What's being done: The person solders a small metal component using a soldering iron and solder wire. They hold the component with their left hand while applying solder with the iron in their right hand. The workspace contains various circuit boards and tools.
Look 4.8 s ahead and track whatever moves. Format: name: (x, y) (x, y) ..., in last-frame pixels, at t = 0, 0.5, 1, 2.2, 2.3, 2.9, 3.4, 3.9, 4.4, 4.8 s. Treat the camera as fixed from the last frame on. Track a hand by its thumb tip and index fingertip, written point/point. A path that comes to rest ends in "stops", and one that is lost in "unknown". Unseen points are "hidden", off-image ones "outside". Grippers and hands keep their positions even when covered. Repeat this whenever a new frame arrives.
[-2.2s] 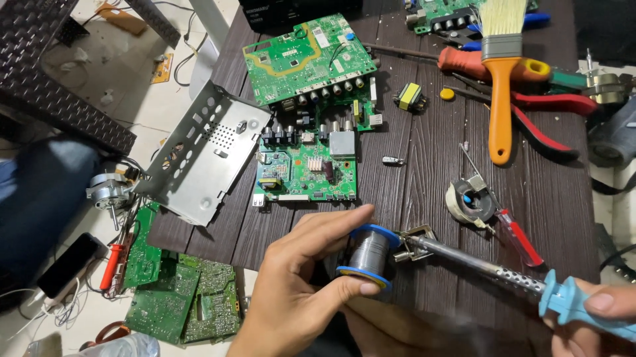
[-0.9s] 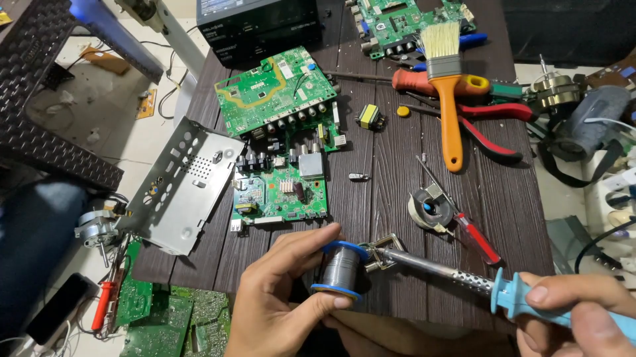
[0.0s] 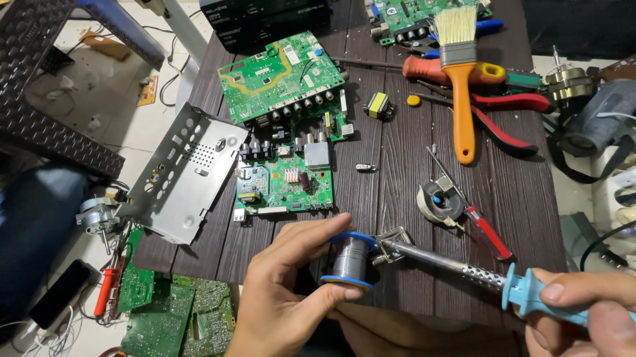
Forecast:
blue-handled soldering iron: (509, 286) (510, 285) (509, 285) (526, 275) (526, 271) (526, 272) (527, 273) (523, 277) (521, 279) (517, 279)
blue spool of solder wire: (350, 260) (353, 260) (353, 260) (303, 224) (307, 221) (317, 223) (311, 218) (300, 204) (303, 211) (303, 211)
left hand: (361, 287)/(345, 218) (363, 286)/(350, 218) (363, 287)/(347, 219) (306, 242)/(281, 196) (310, 236)/(290, 197) (359, 257)/(361, 247) (357, 239)/(354, 241) (347, 236)/(343, 247) (350, 233)/(362, 237) (350, 229)/(359, 232)

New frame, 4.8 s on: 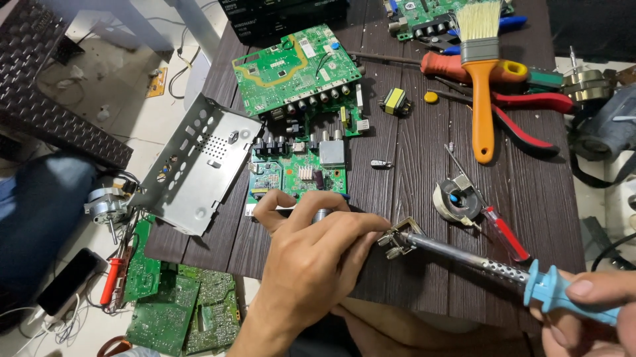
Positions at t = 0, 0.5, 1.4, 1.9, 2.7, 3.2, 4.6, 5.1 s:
left hand: (370, 226)/(379, 228) (370, 225)/(373, 233) (366, 225)/(370, 236) (366, 227)/(372, 237) (366, 228)/(370, 235) stops
right hand: (576, 282)/(564, 318) (576, 288)/(572, 322) (624, 297)/(569, 282) (627, 301)/(568, 284) (623, 295)/(570, 279) (620, 295)/(569, 280) unknown

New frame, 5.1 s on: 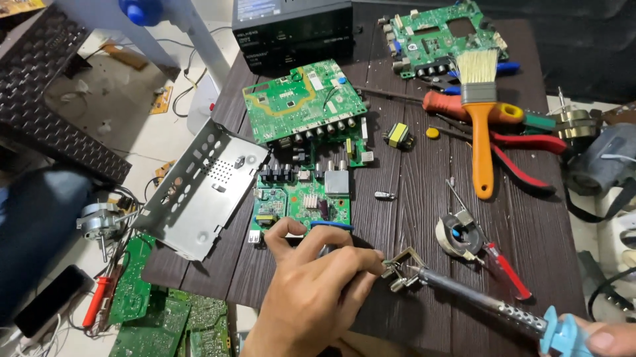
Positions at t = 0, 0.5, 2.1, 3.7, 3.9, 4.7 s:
blue-handled soldering iron: hidden hidden (557, 316) (559, 317) (549, 325) (524, 345)
small metal frame component with connectors: (405, 270) (407, 270) (426, 289) (430, 292) (429, 289) (426, 274)
left hand: (370, 264)/(372, 272) (372, 263)/(376, 272) (367, 289)/(362, 257) (411, 317)/(406, 324) (409, 309)/(408, 310) (418, 294)/(415, 299)

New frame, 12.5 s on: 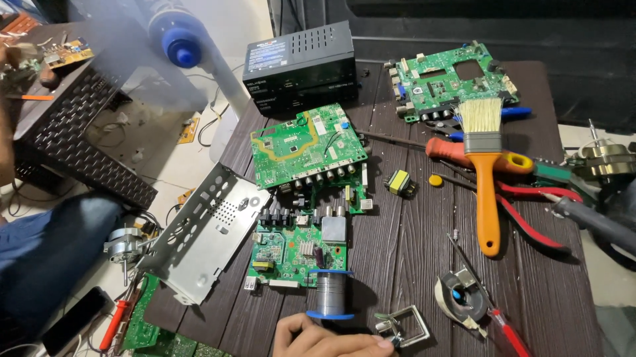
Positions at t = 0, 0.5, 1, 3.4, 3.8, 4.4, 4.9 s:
blue-handled soldering iron: hidden hidden (633, 252) (551, 239) (564, 244) (553, 234) (554, 244)
small metal frame component with connectors: (405, 327) (407, 328) (406, 322) (425, 342) outside (185, 257) (196, 257)
left hand: (380, 339)/(392, 332) (371, 323)/(384, 319) (361, 327)/(372, 318) outside/(389, 323) outside/(364, 351) (176, 274)/(159, 260) (165, 289)/(144, 259)

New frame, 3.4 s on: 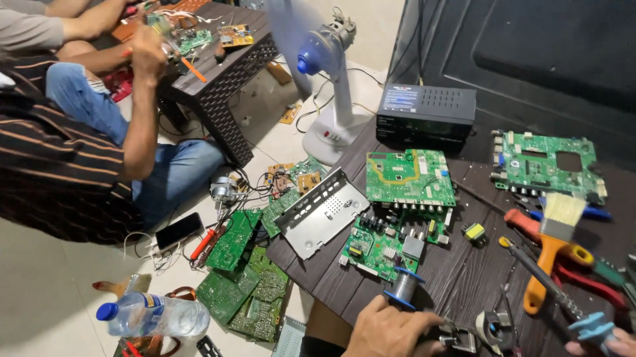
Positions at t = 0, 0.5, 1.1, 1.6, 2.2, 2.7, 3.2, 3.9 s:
blue-handled soldering iron: (584, 322) (585, 322) (583, 315) (580, 322) (575, 315) (560, 254) (554, 245) (553, 249)
small metal frame component with connectors: (457, 340) (451, 350) (310, 227) (315, 229) stops
left hand: (443, 341)/(437, 319) (431, 351)/(427, 324) (306, 236)/(296, 223) (309, 244)/(297, 221) (423, 191)/(413, 168) (449, 193)/(446, 185) (448, 195)/(439, 177) (451, 195)/(427, 148)
right hand: (619, 319)/(606, 309) (619, 349)/(612, 339) outside/(613, 330) (607, 351)/(593, 330) (612, 352)/(596, 334) (594, 282)/(571, 269) (583, 271)/(565, 260) (576, 278)/(561, 263)

